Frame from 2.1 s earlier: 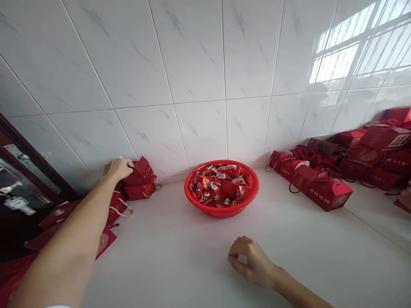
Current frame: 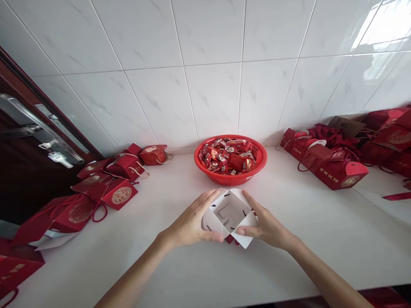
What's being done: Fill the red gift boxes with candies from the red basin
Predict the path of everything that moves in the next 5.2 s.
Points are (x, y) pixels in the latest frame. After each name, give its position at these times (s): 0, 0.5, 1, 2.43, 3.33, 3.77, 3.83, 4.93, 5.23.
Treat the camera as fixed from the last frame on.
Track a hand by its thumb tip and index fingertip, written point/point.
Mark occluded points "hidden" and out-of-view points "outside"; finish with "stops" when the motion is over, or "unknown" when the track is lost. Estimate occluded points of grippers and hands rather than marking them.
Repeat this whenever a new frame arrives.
red gift box with red cord handles: (230, 218) (229, 206) stops
small red candy carton with white label: (236, 162) (236, 162) (236, 162) (238, 160) (237, 152) (236, 149) stops
left hand: (226, 241)/(223, 190) (225, 222)/(222, 183) (216, 165)/(219, 163) (228, 173)/(230, 173) (230, 155)/(235, 143) (228, 148)/(231, 141) (227, 147)/(232, 142) (227, 151)/(231, 150) (229, 153)/(236, 143)
right hand: (236, 230)/(240, 189) (241, 196)/(238, 180) (241, 143)/(244, 152) (237, 149)/(240, 155) (231, 153)/(235, 150) (236, 148)/(239, 149) stops

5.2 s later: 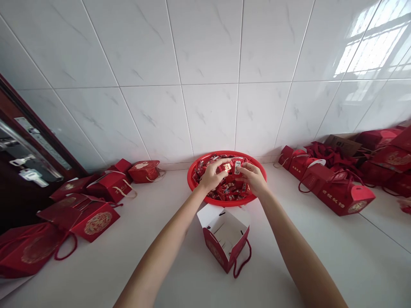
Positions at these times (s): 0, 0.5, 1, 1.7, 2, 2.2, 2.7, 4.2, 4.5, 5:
small red candy carton with white label: (237, 168) (238, 167) (250, 166) (247, 164) (247, 164) (246, 163) (246, 164) (242, 171) (243, 173) (257, 165)
red candy packet with round white emblem: hidden hidden hidden hidden hidden (224, 166) (222, 163) (223, 177) (224, 183) (232, 178)
left hand: (226, 173)/(233, 162) (231, 170)/(230, 162) (224, 192)/(223, 191) (228, 197)/(231, 191) (232, 170)/(227, 160) (231, 170)/(229, 159) (228, 167)/(223, 161) (212, 168)/(216, 169) (222, 177)/(222, 173) (223, 185)/(224, 183)
right hand: (235, 166)/(240, 169) (235, 168)/(238, 166) (245, 162)/(248, 164) (242, 164)/(245, 163) (242, 163)/(245, 163) (242, 163)/(244, 162) (242, 165)/(244, 165) (228, 182)/(229, 170) (230, 185)/(229, 172) (241, 176)/(247, 169)

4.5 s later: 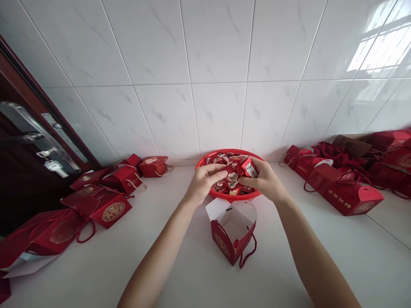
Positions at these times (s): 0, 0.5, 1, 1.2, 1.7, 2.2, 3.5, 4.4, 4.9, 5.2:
small red candy carton with white label: (250, 169) (264, 161) (244, 192) (242, 188) (249, 182) (253, 175) (266, 166) (259, 170) (251, 187) (244, 188)
red candy packet with round white emblem: (232, 177) (241, 173) (237, 213) (232, 233) (232, 233) (232, 233) (232, 233) (232, 233) (232, 233) hidden
red candy packet with gold label: hidden hidden hidden hidden (238, 187) (235, 197) (228, 178) (234, 187) (240, 210) (234, 237)
left hand: (230, 171)/(229, 168) (231, 179)/(231, 178) (221, 240)/(227, 205) (219, 239)/(226, 207) (236, 184)/(236, 175) (231, 188)/(229, 196) (227, 180)/(229, 175) (234, 189)/(235, 186) (222, 227)/(224, 208) (217, 237)/(225, 210)
right hand: (237, 179)/(236, 168) (248, 171)/(254, 165) (239, 205)/(243, 198) (235, 200)/(243, 194) (238, 198)/(232, 184) (236, 187)/(241, 181) (247, 175)/(252, 166) (245, 180)/(248, 174) (245, 198)/(247, 195) (237, 202)/(244, 196)

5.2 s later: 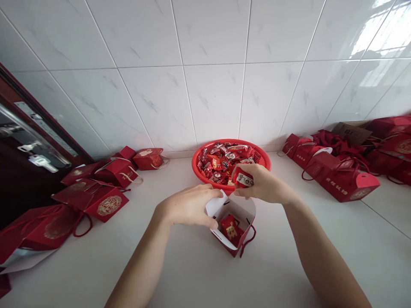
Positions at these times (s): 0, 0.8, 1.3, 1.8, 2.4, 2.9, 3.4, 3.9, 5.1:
red gift box with red cord handles: (232, 227) (231, 227) (230, 227) (228, 225) (226, 227) (225, 229) (227, 231) (231, 232) (264, 223)
small red candy carton with white label: (243, 179) (239, 190) (227, 218) (227, 218) hidden hidden hidden hidden hidden
left hand: (215, 227)/(223, 200) (221, 216)/(222, 204) (217, 226)/(224, 202) (214, 227)/(222, 201) unknown
right hand: (235, 193)/(242, 186) (232, 185)/(231, 186) (236, 201)/(227, 198) (245, 201)/(238, 199) (239, 211)/(242, 200) (239, 215)/(238, 210) (249, 222)/(247, 214) (257, 221)/(263, 223) (271, 181)/(270, 191)

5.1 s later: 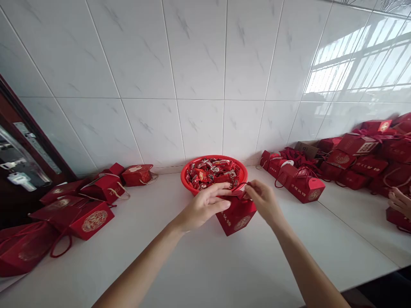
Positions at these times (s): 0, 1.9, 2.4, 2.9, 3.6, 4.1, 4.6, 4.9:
red gift box with tan cord handles: (105, 188) (105, 188) (115, 185) (124, 182) (211, 224) (211, 230) (207, 235) (207, 235)
right hand: (244, 184)/(245, 193) (214, 233)/(223, 244) (210, 259)/(218, 264) (212, 254)/(220, 259) (226, 209)/(241, 221) (228, 213)/(240, 222) (225, 211)/(230, 221) (224, 212)/(231, 219)

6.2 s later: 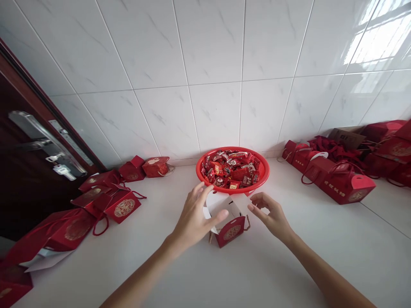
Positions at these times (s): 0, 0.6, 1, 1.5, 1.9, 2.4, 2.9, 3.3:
left hand: (224, 209)/(215, 187) (232, 192)/(234, 189) (230, 192)/(231, 191) (235, 193)/(239, 191) unknown
right hand: (249, 204)/(251, 204) (236, 162)/(239, 167) stops

